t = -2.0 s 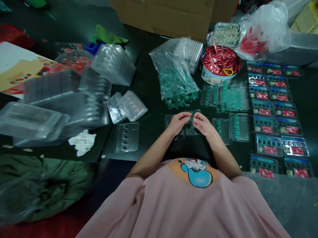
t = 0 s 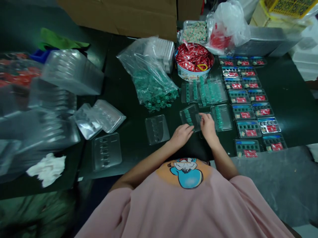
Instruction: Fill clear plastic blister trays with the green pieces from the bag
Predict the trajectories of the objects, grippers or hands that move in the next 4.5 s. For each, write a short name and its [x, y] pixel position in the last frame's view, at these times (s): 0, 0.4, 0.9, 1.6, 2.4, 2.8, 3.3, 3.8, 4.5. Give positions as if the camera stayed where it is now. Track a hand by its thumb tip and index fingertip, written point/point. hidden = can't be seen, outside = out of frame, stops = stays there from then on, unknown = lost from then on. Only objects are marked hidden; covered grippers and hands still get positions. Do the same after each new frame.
clear plastic blister tray: [190, 118] [206, 117] stops
clear plastic blister tray: [157, 130] [157, 130] [157, 130] [172, 132] [182, 132] [176, 128] stops
clear plastic blister tray: [107, 151] [107, 151] [107, 151] [105, 156] [153, 133] [151, 129] [147, 127] stops
small green plastic piece: hidden hidden hidden hidden [176, 109] [173, 105] [171, 113] [172, 121] [174, 120]
left hand: [192, 132]/[194, 128] [208, 135]/[213, 131] [185, 135]/[186, 128] [137, 148]/[127, 141] [174, 138]/[172, 131] [171, 132]/[172, 126] [169, 116]/[170, 114] [170, 122]/[170, 121] [172, 122]/[173, 117]
right hand: [203, 120]/[198, 114] [220, 120]/[216, 116] [188, 119]/[184, 116] [170, 112]/[167, 108] [176, 110]/[175, 108] [173, 105]/[173, 102] [171, 116]/[170, 110] [172, 120]/[171, 119] [176, 119]/[179, 120]

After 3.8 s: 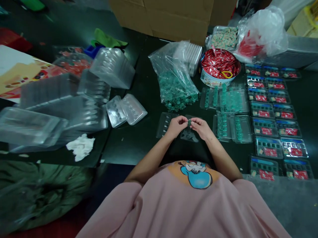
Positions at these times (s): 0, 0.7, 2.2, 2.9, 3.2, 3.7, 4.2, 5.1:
small green plastic piece: hidden hidden [186, 102] [190, 111] [191, 115] [190, 116] [190, 117] [192, 119]
left hand: [188, 124]/[187, 123] [190, 124]/[191, 120] [191, 118]/[193, 117] [189, 112]/[189, 109] [189, 116]/[190, 114] [188, 117]/[189, 119] [188, 119]/[188, 120] [192, 118]/[191, 119]
right hand: [191, 122]/[189, 121] [194, 122]/[196, 123] [188, 103]/[184, 99] [192, 113]/[190, 110] [191, 118]/[190, 113] [192, 118]/[190, 115] [191, 118]/[188, 118] [193, 120]/[190, 120]

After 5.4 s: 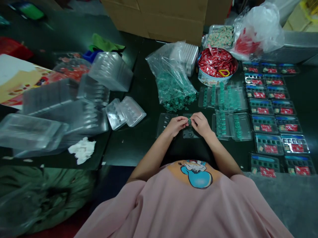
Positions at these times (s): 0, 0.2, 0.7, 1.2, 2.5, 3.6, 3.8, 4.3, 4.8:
small green plastic piece: [189, 122] [190, 119] [187, 122] [186, 124] [185, 133] [194, 121] stops
left hand: [190, 120]/[188, 120] [189, 118]/[187, 118] [186, 123]/[185, 118] [184, 126]/[188, 121] [186, 136]/[184, 131] [194, 122]/[194, 120] stops
right hand: [192, 120]/[189, 120] [193, 118]/[190, 118] [189, 120]/[187, 120] [186, 127]/[187, 127] [185, 136]/[187, 138] [195, 123]/[196, 120] stops

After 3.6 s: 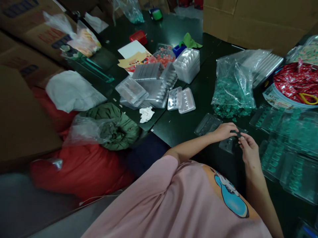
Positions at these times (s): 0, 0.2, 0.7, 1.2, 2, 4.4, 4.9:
clear plastic blister tray: [233, 140] [233, 140] [231, 138] [234, 139] [232, 139] [227, 138] [226, 139]
left hand: [237, 135]/[238, 133] [237, 134]/[238, 132] [234, 135]/[236, 133] [233, 134]/[237, 132] [152, 111]/[153, 107] unknown
right hand: [240, 137]/[241, 134] [240, 137]/[240, 134] [240, 137]/[240, 134] [242, 137]/[241, 134] [236, 137]/[234, 135] [235, 139]/[237, 136] [234, 138]/[234, 135]

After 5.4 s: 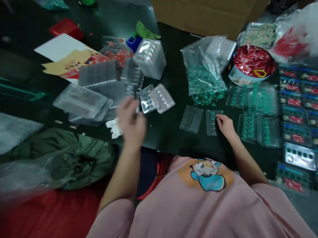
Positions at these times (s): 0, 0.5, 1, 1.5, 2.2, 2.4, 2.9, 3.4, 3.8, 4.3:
clear plastic blister tray: [214, 123] [218, 121] [221, 119] stops
clear plastic blister tray: [191, 119] [197, 123] [204, 121] [206, 119] stops
small green plastic piece: hidden hidden [213, 104] [216, 114] [218, 130] [219, 129] [220, 133] [219, 133] [217, 131] [216, 133]
right hand: [219, 119]/[215, 116] [222, 117]/[219, 115] [214, 106]/[212, 104] [216, 115]/[216, 115] [218, 132]/[217, 132] [221, 132]/[219, 133] [220, 134]/[219, 135] [218, 134]/[216, 135] [216, 132]/[216, 133] [214, 134]/[214, 133]

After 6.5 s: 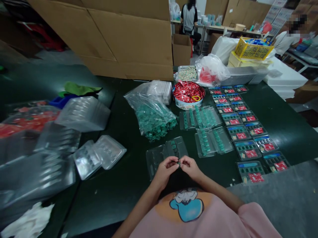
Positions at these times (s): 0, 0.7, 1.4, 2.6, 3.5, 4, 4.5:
small green plastic piece: [179, 163] [180, 164] [182, 160] [179, 161] [178, 156] [178, 152] [181, 149]
left hand: [179, 166]/[177, 161] [179, 163]/[175, 162] [181, 163]/[180, 163] [178, 164]/[176, 160] [176, 157]/[175, 153] [176, 154]/[179, 151] [179, 152]/[180, 150]
right hand: [179, 167]/[181, 167] [182, 163]/[187, 162] [183, 160]/[183, 158] [181, 162]/[185, 161] [180, 157]/[181, 155] [181, 151]/[178, 151] [183, 147]/[179, 148]

